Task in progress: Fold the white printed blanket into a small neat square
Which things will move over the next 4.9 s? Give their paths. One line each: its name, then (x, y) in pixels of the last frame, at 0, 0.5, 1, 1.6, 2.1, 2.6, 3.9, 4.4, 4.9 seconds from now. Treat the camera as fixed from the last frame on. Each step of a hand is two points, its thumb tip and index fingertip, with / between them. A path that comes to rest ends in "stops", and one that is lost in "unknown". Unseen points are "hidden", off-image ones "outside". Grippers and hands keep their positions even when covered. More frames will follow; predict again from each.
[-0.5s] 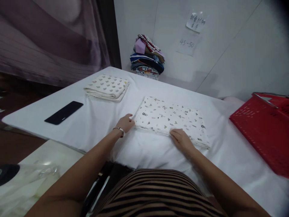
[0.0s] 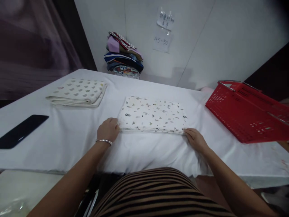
left hand: (118, 125)/(119, 121) (141, 128)/(141, 130) (140, 126)/(140, 129) (142, 128)/(141, 130) (142, 127)/(142, 129) (141, 126)/(141, 130) (143, 126)/(141, 128) (143, 125)/(141, 127) (151, 129)/(150, 132)
right hand: (186, 133)/(182, 131) (157, 129)/(155, 129) (157, 127)/(156, 130) (157, 129)/(155, 130) (158, 128)/(157, 131) (158, 128)/(157, 131) (156, 130)/(155, 130) (156, 129)/(155, 129) (156, 126)/(156, 128)

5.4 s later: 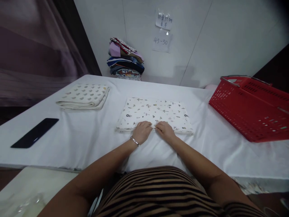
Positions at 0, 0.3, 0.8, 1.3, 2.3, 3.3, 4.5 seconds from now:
left hand: (151, 129)/(152, 131) (151, 129)/(152, 130) (151, 128)/(152, 129) (139, 129)/(144, 126) (140, 130)/(142, 128) (142, 127)/(145, 125) (141, 128)/(144, 125)
right hand: (156, 128)/(154, 128) (155, 131)/(154, 128) (154, 129)/(154, 128) (154, 130)/(154, 130) (157, 130)/(154, 130) (156, 129)/(153, 128) (188, 130)/(192, 133)

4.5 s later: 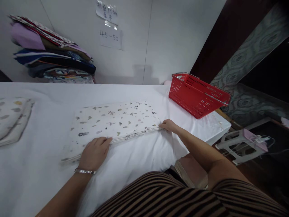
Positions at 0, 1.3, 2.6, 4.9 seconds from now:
white blanket with small mixed prints: (118, 122) (118, 121) (120, 121) (131, 123)
left hand: (107, 145)/(111, 140) (112, 144)/(112, 140) (112, 145)/(113, 140) (92, 121)/(94, 120)

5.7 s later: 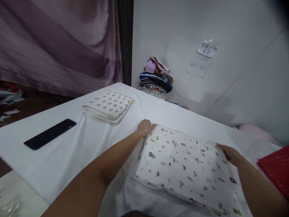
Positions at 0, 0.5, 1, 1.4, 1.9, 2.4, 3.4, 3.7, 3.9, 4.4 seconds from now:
white blanket with small mixed prints: (186, 163) (184, 157) (183, 149) (184, 148) (181, 147) (180, 148) (178, 147) stops
left hand: (156, 125)/(150, 123) (158, 119)/(153, 116) (158, 115)/(154, 118) (148, 134)/(148, 135) (147, 139)/(148, 141) (147, 140)/(148, 142) (147, 141)/(147, 143) (147, 142)/(148, 142) (147, 141)/(148, 142) (148, 142)/(149, 146)

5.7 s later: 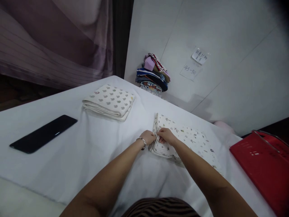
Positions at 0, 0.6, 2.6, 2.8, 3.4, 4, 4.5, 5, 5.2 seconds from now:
white blanket with small mixed prints: (183, 141) (184, 140) (175, 144) (174, 144) (173, 144) (173, 144) (184, 136) (186, 139) (185, 140)
right hand: (157, 133)/(158, 134) (161, 123)/(160, 124) (159, 118)/(157, 117) (157, 118)/(156, 116) (156, 114)/(154, 112) (155, 113)/(155, 112) (157, 115)/(156, 111) (154, 120)/(153, 115) (156, 122)/(155, 117)

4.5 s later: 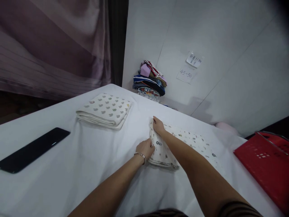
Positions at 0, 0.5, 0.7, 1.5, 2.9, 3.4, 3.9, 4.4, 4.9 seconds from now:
white blanket with small mixed prints: (184, 142) (186, 146) (185, 146) (181, 145) (181, 145) (186, 149) (187, 149) (188, 149) (187, 147)
right hand: (155, 121)/(153, 116) (152, 126)/(151, 121) (153, 128)/(152, 123) (171, 151)/(170, 144) (222, 173)/(228, 180) (224, 174)/(226, 176) (222, 174)/(217, 171) (228, 178)/(222, 173) (227, 178)/(222, 173)

